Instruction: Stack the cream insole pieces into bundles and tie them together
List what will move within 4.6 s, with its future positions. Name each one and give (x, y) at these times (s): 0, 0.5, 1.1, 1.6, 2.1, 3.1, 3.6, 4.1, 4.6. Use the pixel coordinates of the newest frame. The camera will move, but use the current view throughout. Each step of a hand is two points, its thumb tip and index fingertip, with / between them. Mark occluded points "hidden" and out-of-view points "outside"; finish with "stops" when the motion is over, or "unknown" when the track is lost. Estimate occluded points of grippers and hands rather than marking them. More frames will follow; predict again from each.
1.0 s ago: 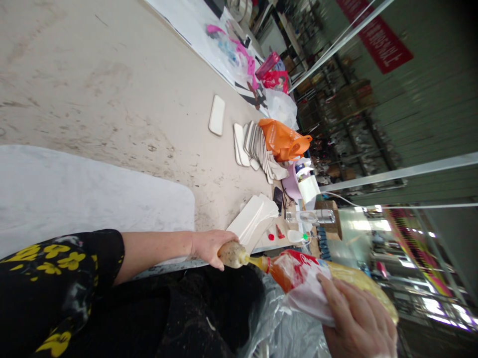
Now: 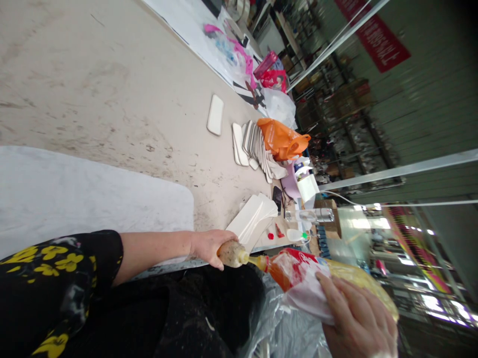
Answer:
large red-labelled glue bottle with white wrap: (320, 285) (320, 285) (320, 285) (318, 284) (318, 285) (317, 285) (317, 285) (313, 285) (303, 286)
right hand: (329, 296)/(320, 278) (334, 297)/(321, 277) (332, 297)/(320, 277) (331, 298)/(318, 278) (327, 297)/(319, 278) (329, 301)/(317, 280) (328, 299)/(318, 279) (321, 297)/(316, 279) (315, 299)/(311, 282)

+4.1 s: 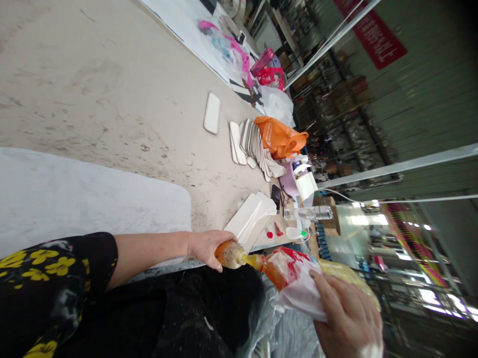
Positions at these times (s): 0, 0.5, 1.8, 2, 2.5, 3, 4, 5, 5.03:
large red-labelled glue bottle with white wrap: (311, 283) (301, 284) (280, 286) (280, 287) (281, 289) (280, 288) (272, 284) (264, 280) (263, 280)
left hand: (219, 274)/(236, 245) (219, 274)/(236, 246) (221, 274)/(237, 246) (221, 274)/(237, 246) (221, 274)/(237, 246) (222, 274)/(237, 245) (223, 270)/(238, 245) (222, 262)/(238, 240) (222, 261)/(239, 240)
right hand: (319, 295)/(314, 277) (313, 297)/(309, 281) (288, 299)/(291, 285) (289, 299)/(292, 286) (286, 299)/(293, 290) (287, 298)/(293, 289) (278, 296)/(285, 286) (273, 298)/(277, 282) (273, 297)/(276, 281)

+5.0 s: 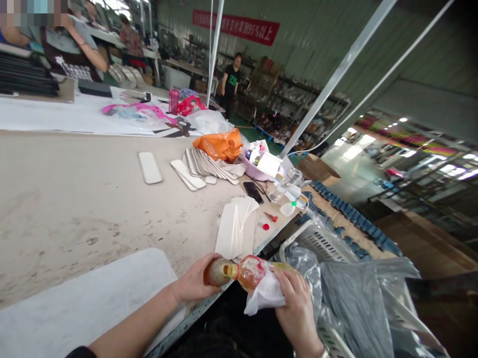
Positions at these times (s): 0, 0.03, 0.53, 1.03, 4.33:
small glue squeeze bottle: (218, 272) (219, 272) (228, 265) (207, 225) (246, 247)
large red-labelled glue bottle with white wrap: (264, 279) (264, 280) (278, 276) (359, 256) (235, 307)
red screw cap: (266, 227) (266, 227) (266, 227) (266, 227) (304, 277)
left hand: (217, 292)/(223, 259) (217, 291)/(223, 260) (219, 275)/(218, 248) (209, 231)/(200, 217) (228, 333)/(224, 290)
right hand: (283, 290)/(275, 272) (283, 289)/(275, 272) (280, 287)/(283, 266) (364, 280)/(351, 254) (325, 300)/(316, 276)

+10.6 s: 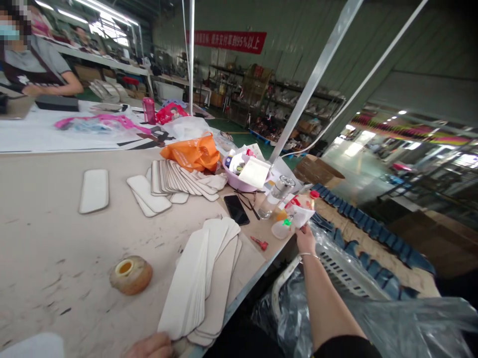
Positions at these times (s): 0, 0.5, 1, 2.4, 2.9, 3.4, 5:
small glue squeeze bottle: (131, 275) (131, 275) (131, 275) hidden hidden (149, 320) outside
red pointed nozzle cap: (260, 243) (266, 248) (275, 256) hidden hidden (182, 284) (166, 344)

